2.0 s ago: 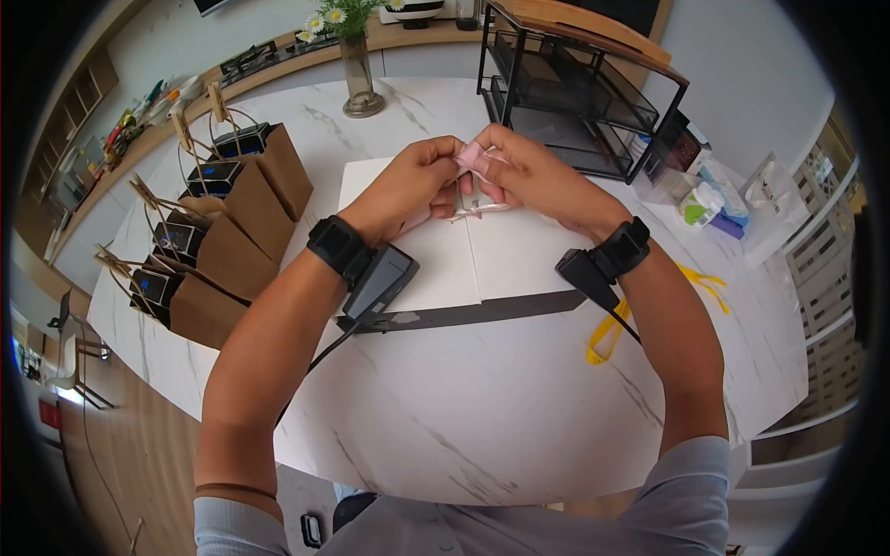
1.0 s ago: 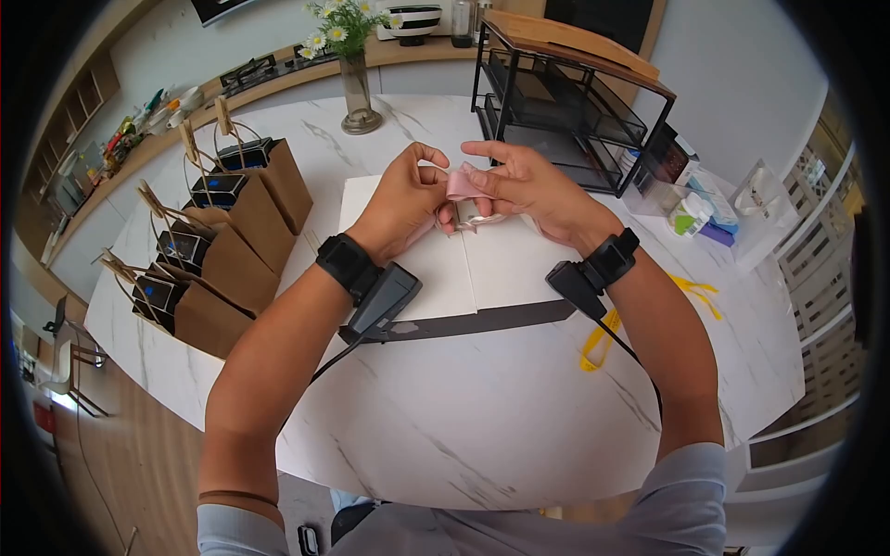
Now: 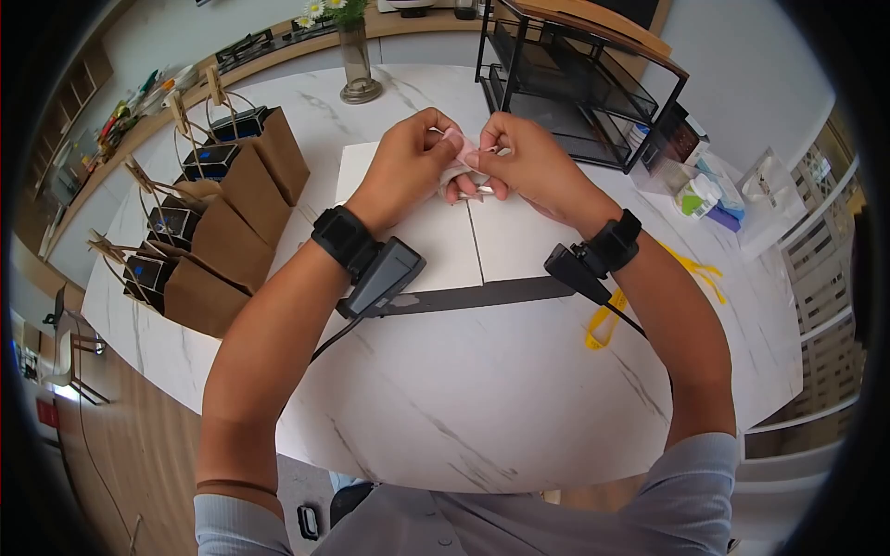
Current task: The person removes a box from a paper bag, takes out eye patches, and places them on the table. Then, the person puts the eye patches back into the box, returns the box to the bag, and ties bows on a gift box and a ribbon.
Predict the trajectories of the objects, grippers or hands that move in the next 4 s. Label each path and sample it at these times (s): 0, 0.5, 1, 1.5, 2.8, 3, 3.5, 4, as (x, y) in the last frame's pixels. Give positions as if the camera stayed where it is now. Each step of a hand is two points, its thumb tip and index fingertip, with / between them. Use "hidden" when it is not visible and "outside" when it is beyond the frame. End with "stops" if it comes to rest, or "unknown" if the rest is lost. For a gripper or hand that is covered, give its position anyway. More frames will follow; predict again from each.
pink and cream satin ribbon: (464, 160) (465, 171) (470, 167) (471, 173) (504, 177) (502, 175) (490, 169) (470, 185)
left hand: (461, 136)/(462, 143) (458, 147)/(450, 140) (468, 164)/(463, 149) (460, 185)/(464, 134) (471, 176)/(468, 157) (476, 173)/(478, 155) (470, 149)/(458, 148) (407, 224)/(403, 223)
right hand: (467, 158)/(485, 156) (476, 169)/(475, 164) (479, 164)/(479, 164) (463, 168)/(473, 165) (487, 164)/(469, 166) (477, 163)/(464, 160) (473, 144)/(459, 148) (524, 141)/(514, 147)

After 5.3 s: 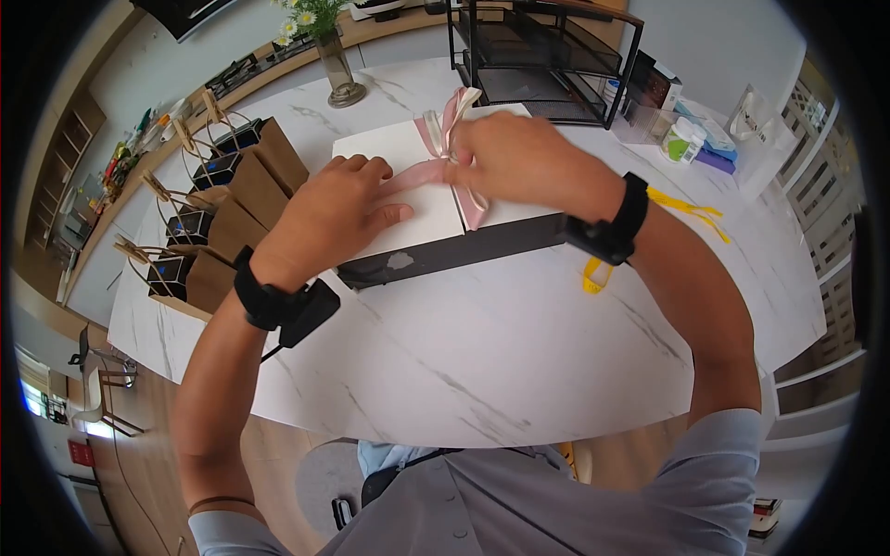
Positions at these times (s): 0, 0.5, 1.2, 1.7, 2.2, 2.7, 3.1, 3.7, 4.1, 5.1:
left hand: (393, 202)/(387, 174) (419, 176)/(408, 133) (407, 183)/(413, 162) (462, 232)/(470, 219) (391, 140)/(410, 118) (403, 132)/(422, 111) (402, 171)/(392, 166) (406, 210)/(418, 194) (405, 238)/(410, 231) (412, 168)/(401, 156)
right hand: (460, 165)/(477, 161) (466, 148)/(418, 115) (458, 122)/(451, 118) (397, 140)/(391, 154) (478, 105)/(442, 94) (501, 99)/(475, 80) (453, 176)/(469, 158) (492, 155)/(467, 148) (495, 153)/(507, 140) (478, 185)/(485, 164)

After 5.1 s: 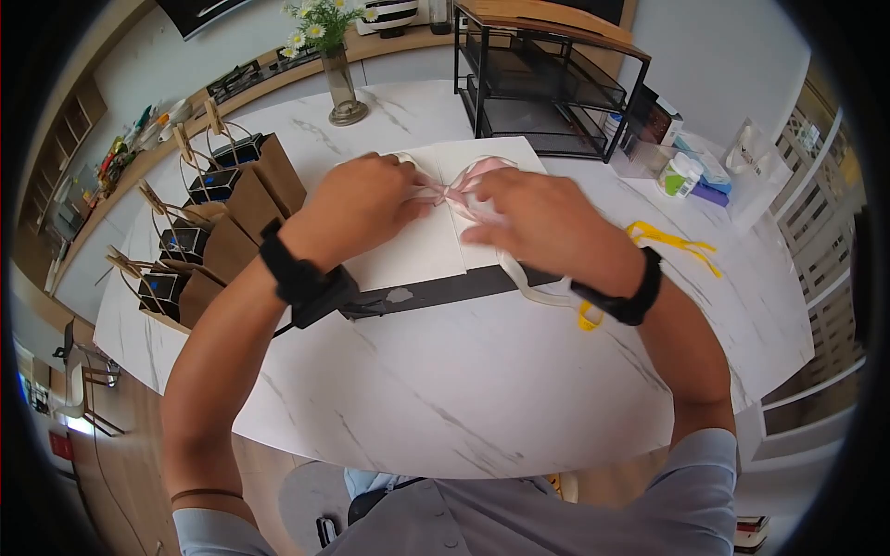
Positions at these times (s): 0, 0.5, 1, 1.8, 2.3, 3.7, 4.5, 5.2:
left hand: (416, 201)/(405, 188) (410, 231)/(404, 223) (406, 185)/(410, 172) (406, 116)/(410, 132) (427, 139)/(428, 147) (373, 232)/(373, 226) (368, 189)/(376, 167) (398, 205)/(414, 185)
right hand: (483, 225)/(491, 203) (501, 210)/(500, 199) (482, 169)/(482, 155) (460, 112)/(452, 139) (464, 130)/(461, 143) (559, 221)/(563, 216) (517, 180)/(505, 149) (486, 165)/(472, 163)

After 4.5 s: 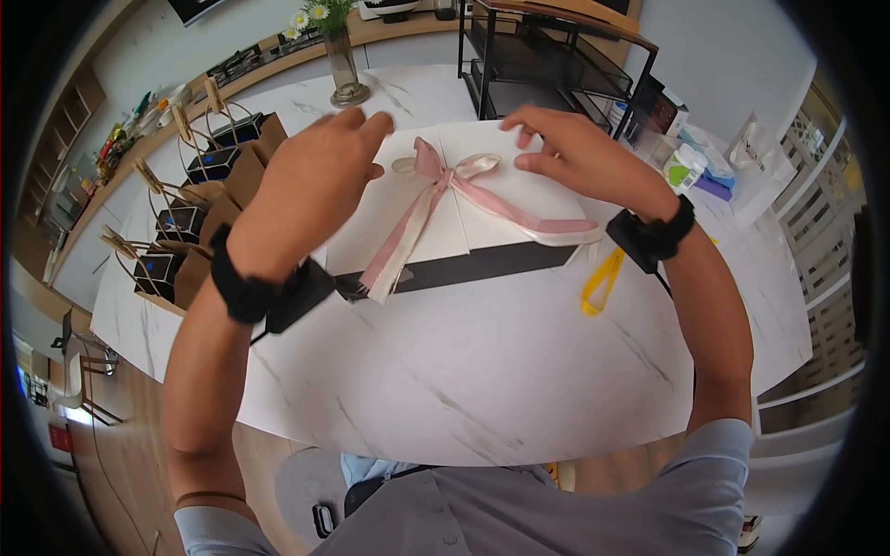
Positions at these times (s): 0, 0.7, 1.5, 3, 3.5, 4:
left hand: (371, 165)/(380, 143) (400, 183)/(418, 164) (413, 162)/(410, 144) (429, 108)/(440, 124) (430, 124)/(441, 133) (429, 136)/(430, 149)
right hand: (523, 160)/(511, 129) (491, 145)/(477, 143) (443, 149)/(440, 151) (467, 135)/(453, 137) (449, 123)/(445, 147) (461, 150)/(459, 164)

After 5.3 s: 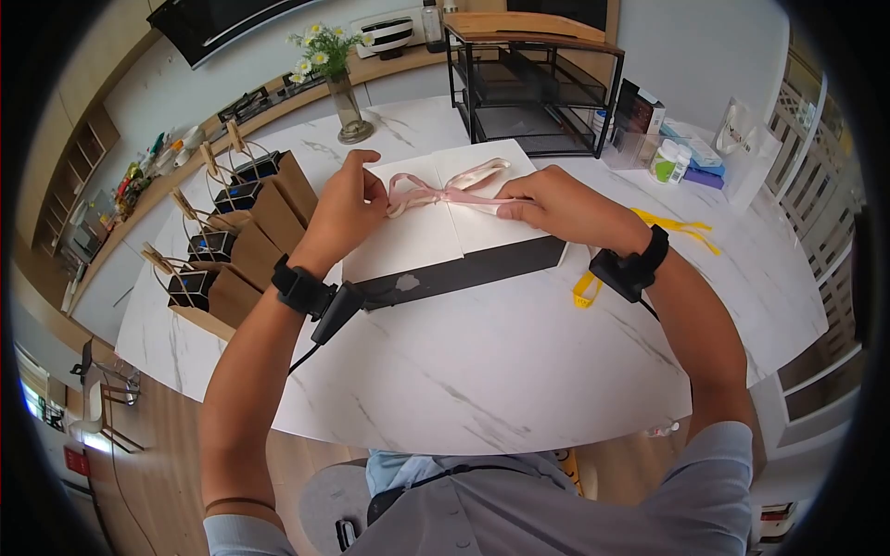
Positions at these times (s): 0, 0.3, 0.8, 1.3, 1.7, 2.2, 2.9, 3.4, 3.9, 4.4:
left hand: (383, 201)/(377, 164) (363, 211)/(358, 187) (410, 215)/(424, 185) (386, 204)/(386, 191) (379, 206)/(371, 213) (394, 240)/(395, 234) (391, 271)/(390, 265) (400, 272)/(390, 265) (415, 187)/(424, 168) (408, 192)/(408, 180)
right hand: (506, 213)/(505, 207) (522, 216)/(534, 228) (512, 197)/(523, 203) (518, 200)/(537, 217) (524, 203)/(537, 217) (525, 211)/(549, 215) (550, 217)/(568, 219) (556, 209)/(571, 209) (471, 180)/(468, 169) (449, 156)/(435, 154)

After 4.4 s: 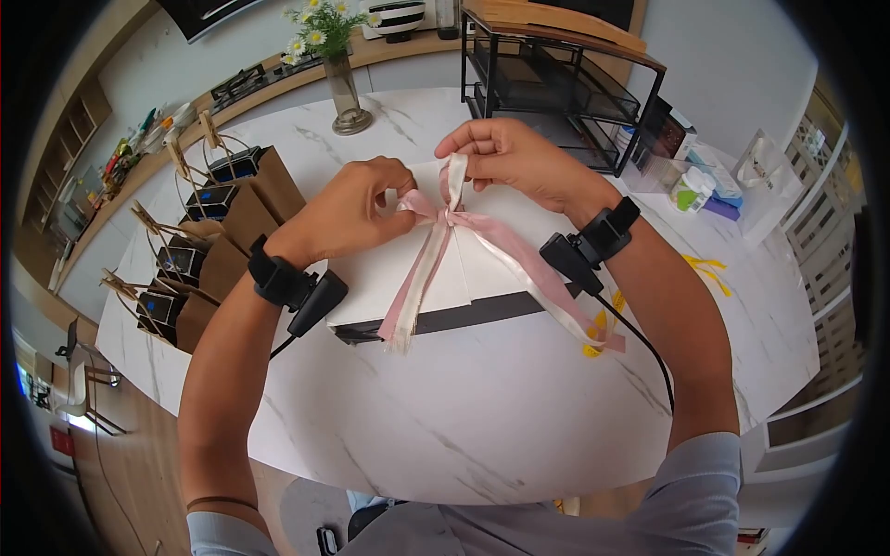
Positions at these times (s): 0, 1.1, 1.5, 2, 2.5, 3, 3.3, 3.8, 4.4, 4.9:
white gift box with black sides: (456, 253) (456, 253) (456, 253) (456, 253) (456, 253) (456, 253) (456, 253) (456, 253) (459, 255) (437, 314)
pink and cream satin ribbon: (446, 217) (450, 197) (451, 212) (449, 214) (448, 217) (446, 220) (453, 226) (454, 231) (454, 218) (454, 218)
left hand: (409, 216)/(409, 199) (423, 144)/(434, 155) (432, 170)/(424, 191) (418, 200)/(410, 188) (373, 236)/(359, 201) (381, 251)/(384, 237) (429, 278)/(434, 267) (443, 305)/(457, 283) (305, 257)/(313, 258) (324, 352)/(321, 316)
right hand: (462, 175)/(445, 169) (461, 166)/(444, 171) (476, 191)/(473, 201) (481, 156)/(460, 141) (488, 237)/(479, 218) (509, 270)/(486, 256) (493, 289)/(481, 277) (479, 323)/(475, 309) (535, 244)/(542, 230) (541, 301)/(544, 269)

